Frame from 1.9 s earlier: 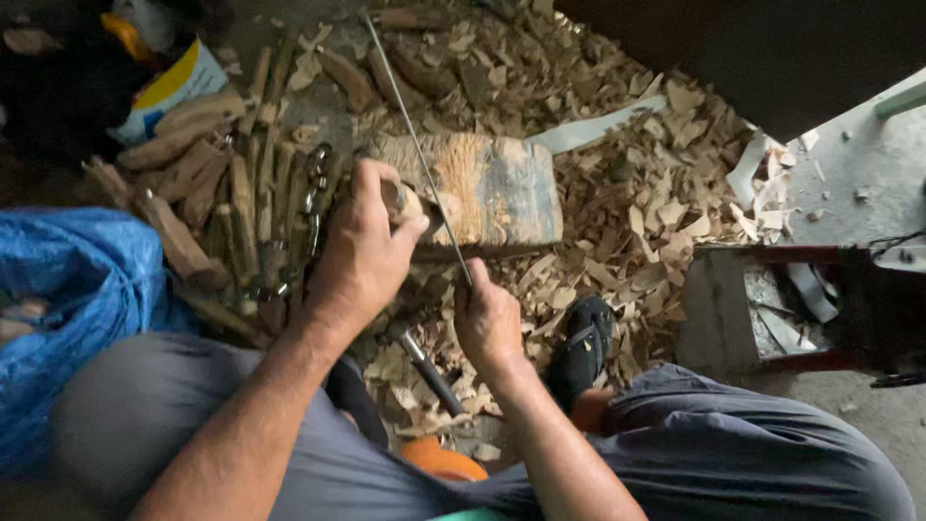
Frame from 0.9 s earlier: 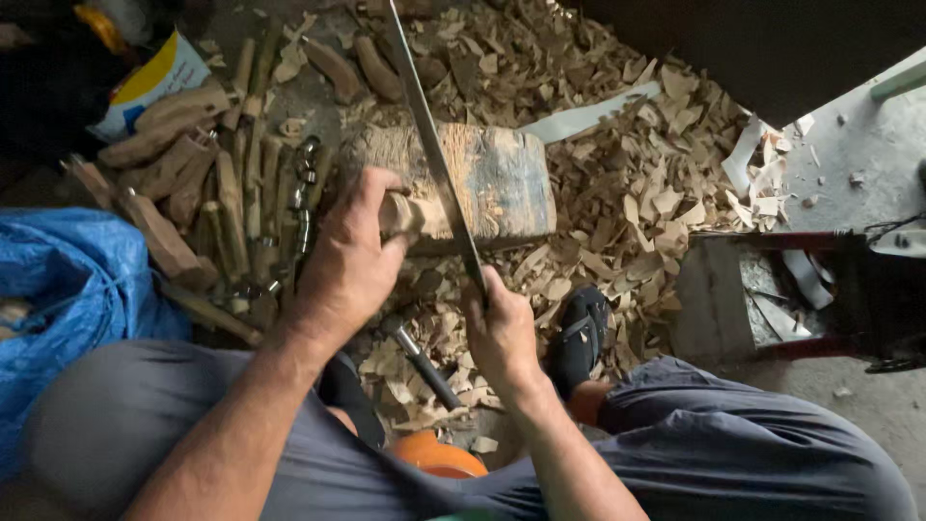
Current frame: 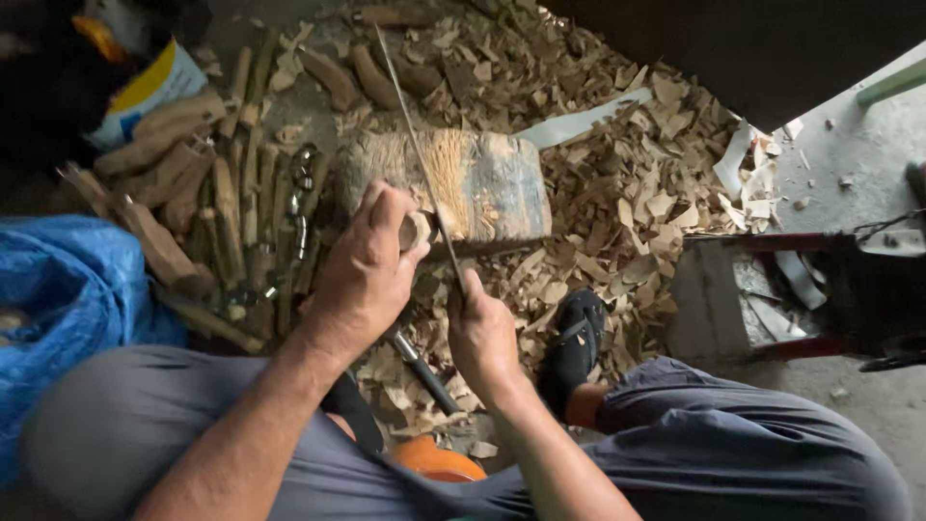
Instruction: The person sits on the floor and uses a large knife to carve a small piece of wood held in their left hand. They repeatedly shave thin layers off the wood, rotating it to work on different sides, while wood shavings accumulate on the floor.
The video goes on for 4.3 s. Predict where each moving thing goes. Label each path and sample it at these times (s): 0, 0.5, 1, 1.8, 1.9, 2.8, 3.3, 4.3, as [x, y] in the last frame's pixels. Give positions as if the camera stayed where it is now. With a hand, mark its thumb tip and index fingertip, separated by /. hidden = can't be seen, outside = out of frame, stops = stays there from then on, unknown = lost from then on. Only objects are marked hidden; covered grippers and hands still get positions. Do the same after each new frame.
large knife with reddish handle: [431, 192] [475, 180] [456, 179] [526, 182] [538, 181] [502, 177] [552, 170] [445, 191]
pale carved wooden handle piece: [414, 226] [421, 226] [426, 223] [404, 219] [409, 215] [418, 224] [421, 213] [388, 209]
left hand: [426, 239]/[416, 205] [426, 239]/[416, 208] [411, 246]/[414, 212] [374, 253]/[362, 229] [377, 255]/[366, 230] [368, 238]/[375, 210] [363, 234]/[372, 212] [384, 233]/[360, 206]
right hand: [453, 284]/[458, 283] [488, 296]/[486, 288] [471, 289]/[468, 285] [505, 285]/[496, 289] [509, 281]/[500, 290] [510, 271]/[488, 279] [533, 259]/[513, 272] [465, 283]/[456, 285]

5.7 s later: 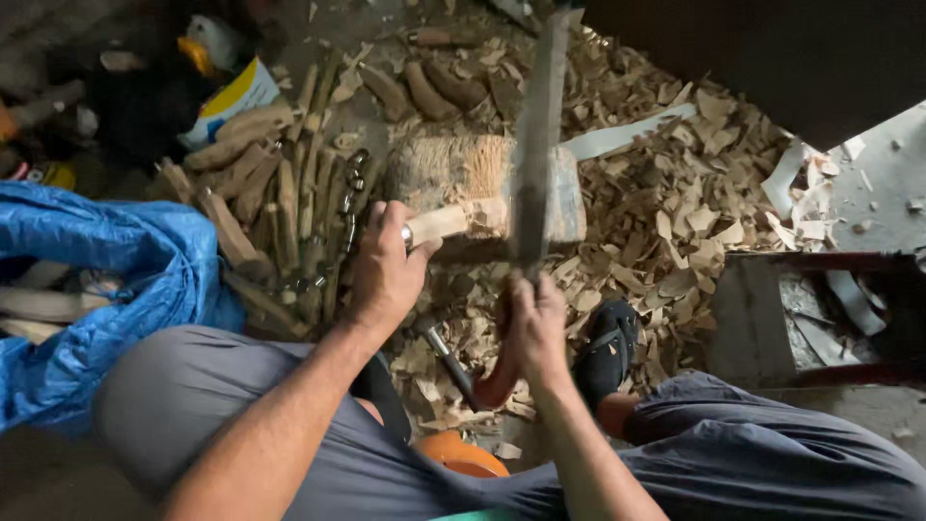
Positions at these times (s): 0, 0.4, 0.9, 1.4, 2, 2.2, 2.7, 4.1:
large knife with reddish handle: [532, 195] [471, 211] [477, 201] [455, 217] [508, 202] [508, 225] [477, 190] [445, 182]
pale carved wooden handle piece: [449, 221] [431, 226] [442, 223] [441, 230] [413, 230] [422, 242] [436, 200] [410, 199]
left hand: [436, 248]/[410, 227] [433, 248]/[413, 223] [439, 246]/[431, 224] [447, 243]/[422, 218] [393, 247]/[373, 238] [410, 269]/[410, 265] [420, 242]/[433, 211] [399, 219]/[422, 176]
right hand: [516, 275]/[507, 285] [482, 304]/[477, 293] [491, 296]/[489, 297] [481, 310]/[483, 301] [499, 288]/[492, 291] [495, 277]/[488, 292] [487, 271]/[500, 250] [437, 282]/[450, 245]

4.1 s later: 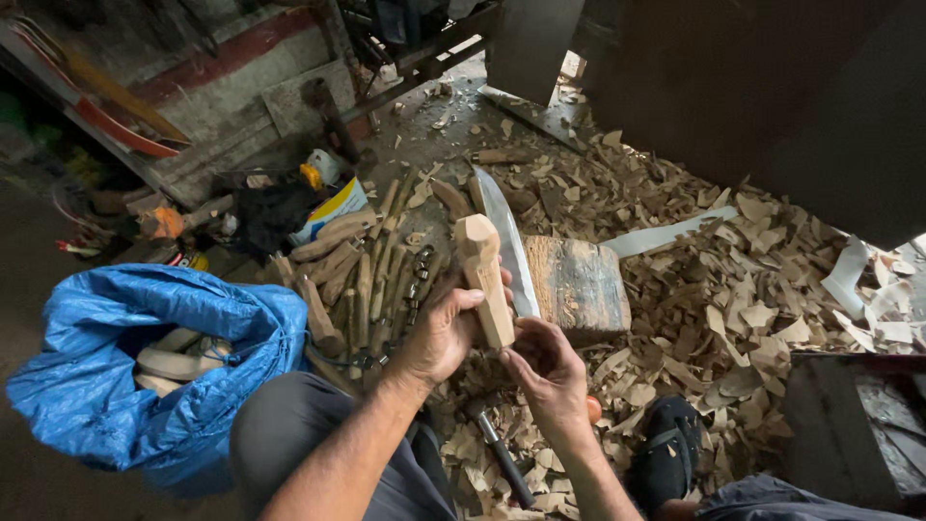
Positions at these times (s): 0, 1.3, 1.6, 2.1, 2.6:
large knife with reddish handle: [514, 268] [489, 279] [468, 259] [478, 283] [480, 278]
pale carved wooden handle piece: [485, 281] [480, 306] [481, 311] stops
left hand: [475, 296]/[494, 263] [479, 326]/[470, 287] [474, 330]/[468, 296] stops
right hand: [505, 354]/[517, 322] [517, 372]/[512, 349] [508, 381]/[502, 351] [515, 392]/[505, 353] [520, 347]/[496, 368]

